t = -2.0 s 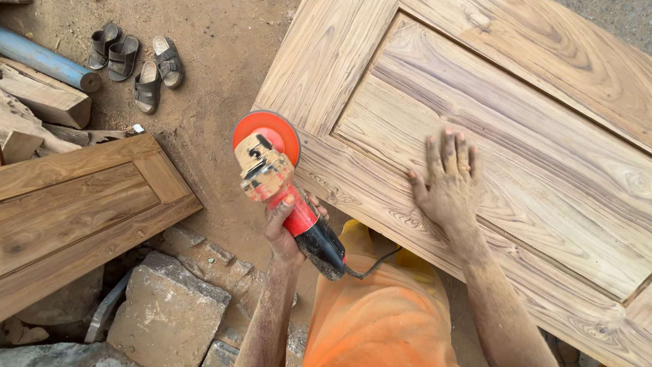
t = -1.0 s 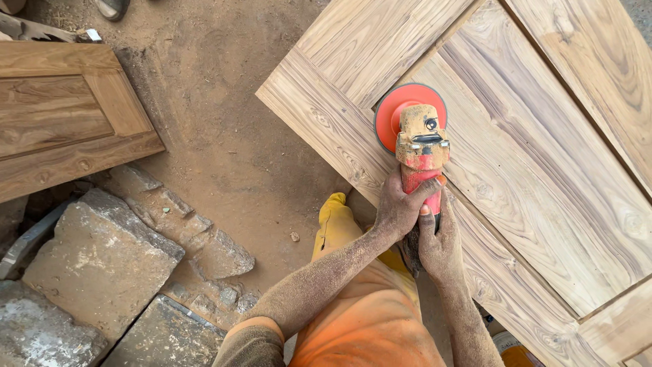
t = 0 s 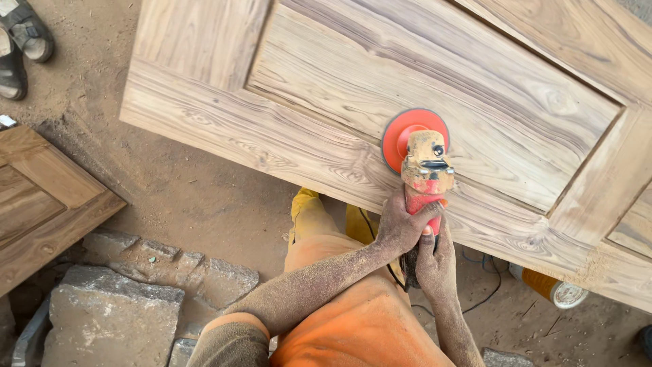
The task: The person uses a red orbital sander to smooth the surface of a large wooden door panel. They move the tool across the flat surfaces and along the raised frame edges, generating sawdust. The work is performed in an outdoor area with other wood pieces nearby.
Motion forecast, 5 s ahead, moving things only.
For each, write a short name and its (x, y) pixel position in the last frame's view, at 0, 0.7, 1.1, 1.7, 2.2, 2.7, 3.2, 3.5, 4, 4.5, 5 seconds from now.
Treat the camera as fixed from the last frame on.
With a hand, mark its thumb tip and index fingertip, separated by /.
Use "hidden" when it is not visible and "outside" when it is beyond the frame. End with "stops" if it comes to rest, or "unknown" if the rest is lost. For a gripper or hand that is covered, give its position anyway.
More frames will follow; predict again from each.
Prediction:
red orbital sander: (426, 182) (597, 285) (587, 265) (421, 174) (349, 110) (272, 82) (407, 133) (463, 174) (570, 233) (514, 200) (564, 195)
left hand: (441, 208)/(432, 196) (608, 320)/(580, 294) (606, 299)/(577, 270) (437, 194)/(427, 178) (368, 129)/(360, 122) (296, 104)/(295, 96) (421, 151)/(413, 146) (475, 193)/(464, 179) (586, 258)/(570, 241) (525, 222)/(516, 214) (574, 215)/(556, 203)
right hand: (428, 226)/(430, 207) (589, 325)/(575, 303) (572, 296)/(566, 278) (442, 218)/(446, 184) (367, 153)/(381, 121) (290, 120)/(305, 86) (406, 166)/(410, 151) (457, 209)/(457, 193) (557, 269)/(553, 253) (521, 235)/(534, 214) (564, 226)/(565, 212)

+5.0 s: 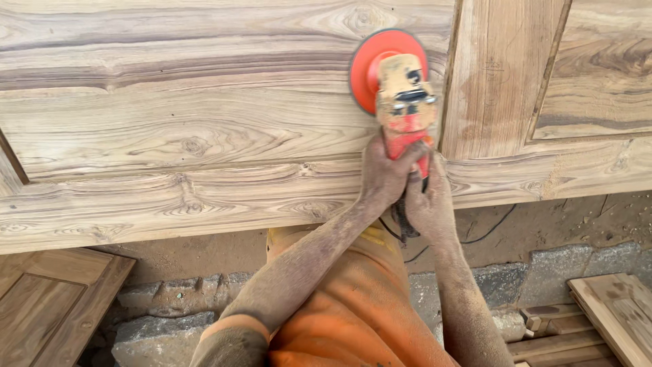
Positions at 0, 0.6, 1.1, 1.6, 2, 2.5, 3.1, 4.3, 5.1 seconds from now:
red orbital sander: (406, 120) (344, 143) (31, 142) (260, 131) (414, 190) (486, 264) (577, 305) outside (600, 251)
left hand: (423, 141)/(413, 130) (363, 165)/(354, 151) (72, 148)/(92, 137) (272, 154)/(277, 133) (422, 222)/(411, 195) (451, 344)/(440, 259) (480, 362)/(527, 349) (625, 357)/outside (630, 292)/(605, 254)
right hand: (411, 161)/(421, 138) (356, 186)/(358, 164) (40, 186)/(53, 145) (273, 171)/(274, 155) (419, 230)/(406, 210) (510, 325)/(477, 261) (590, 353)/(558, 306) outside (581, 288)/(604, 244)

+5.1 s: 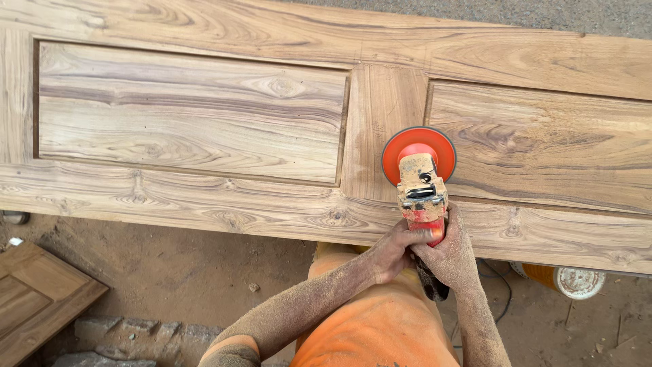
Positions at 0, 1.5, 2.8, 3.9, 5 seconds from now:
red orbital sander: (424, 206) (482, 133) (408, 109) (412, 57) (482, 82)
left hand: (435, 234)/(440, 217) (515, 142)/(502, 131) (428, 120)/(425, 120) (423, 70)/(419, 75) (493, 90)/(487, 94)
right hand: (409, 239)/(434, 205) (506, 164)/(499, 140) (421, 135)/(423, 127) (416, 85)/(417, 83) (482, 113)/(482, 109)

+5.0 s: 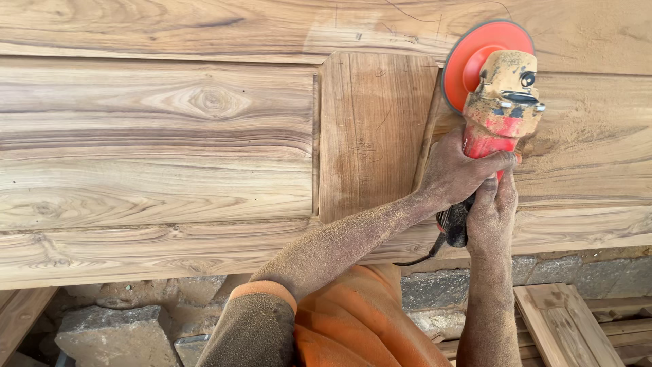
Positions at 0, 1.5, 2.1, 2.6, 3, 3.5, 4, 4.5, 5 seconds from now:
red orbital sander: (497, 123) (465, 95) (385, 138) (375, 189) (390, 233) (411, 256) (389, 132) (386, 159) (393, 231)
left hand: (515, 159)/(501, 143) (485, 132)/(460, 104) (400, 171)/(391, 152) (390, 224)/(385, 206) (404, 264)/(397, 244) (421, 292)/(412, 266) (408, 166)/(405, 156) (399, 195)/(391, 177) (404, 264)/(399, 246)
right hand: (490, 173)/(487, 154) (466, 148)/(459, 130) (393, 184)/(397, 158) (380, 229)/(383, 207) (396, 267)/(396, 246) (408, 288)/(407, 267) (392, 180)/(393, 154) (391, 203)/(392, 181) (394, 265)/(393, 244)

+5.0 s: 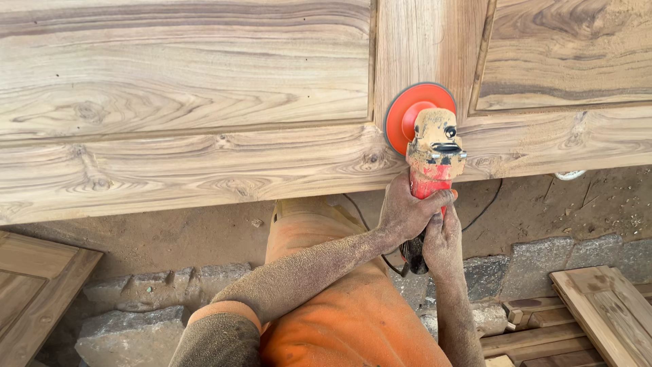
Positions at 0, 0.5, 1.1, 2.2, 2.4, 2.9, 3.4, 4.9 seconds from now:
red orbital sander: (433, 168) (434, 169) outside (434, 100) (435, 8) (427, 91) (437, 202) (445, 136)
left hand: (451, 195)/(441, 184) (449, 192)/(435, 179) (449, 24)/(441, 31) (449, 124)/(438, 119) (456, 38)/(443, 42) (445, 113)/(433, 106) (453, 229)/(439, 210) (458, 163)/(443, 149)
right hand: (436, 207)/(432, 189) (436, 204)/(431, 189) (433, 38)/(424, 36) (435, 144)/(441, 130) (441, 61)/(431, 54) (434, 130)/(429, 119) (439, 239)/(433, 224) (445, 182)/(442, 163)

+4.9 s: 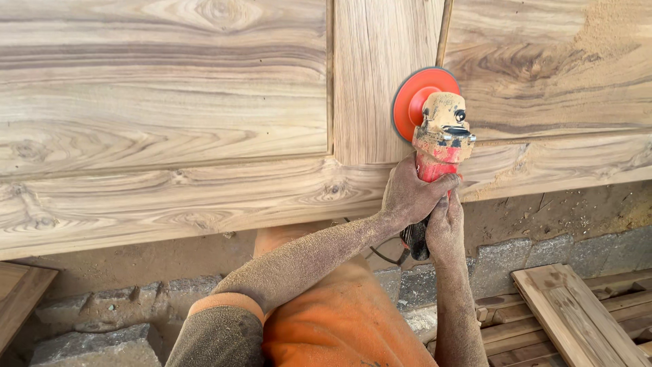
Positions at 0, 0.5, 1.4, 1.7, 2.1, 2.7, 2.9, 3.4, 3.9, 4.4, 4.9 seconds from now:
red orbital sander: (441, 151) (445, 223) outside (429, 94) (427, 184) (456, 218) (447, 211) (407, 190) (440, 195) (425, 184) (411, 67)
left hand: (455, 179)/(440, 164) (460, 253)/(445, 232) (430, 25)/(420, 31) (448, 121)/(434, 113) (445, 209)/(432, 192) (474, 251)/(461, 232) (458, 245)/(451, 226) (425, 219)/(419, 203) (463, 212)/(451, 199) (452, 209)/(443, 195) (439, 93)/(431, 83)
right hand: (443, 194)/(438, 175) (448, 256)/(437, 241) (416, 44)/(412, 31) (434, 134)/(428, 120) (428, 222)/(421, 206) (451, 257)/(449, 237) (415, 282)/(448, 238) (414, 241)/(417, 208) (457, 236)/(461, 204) (443, 226)/(445, 195) (433, 116)/(441, 88)

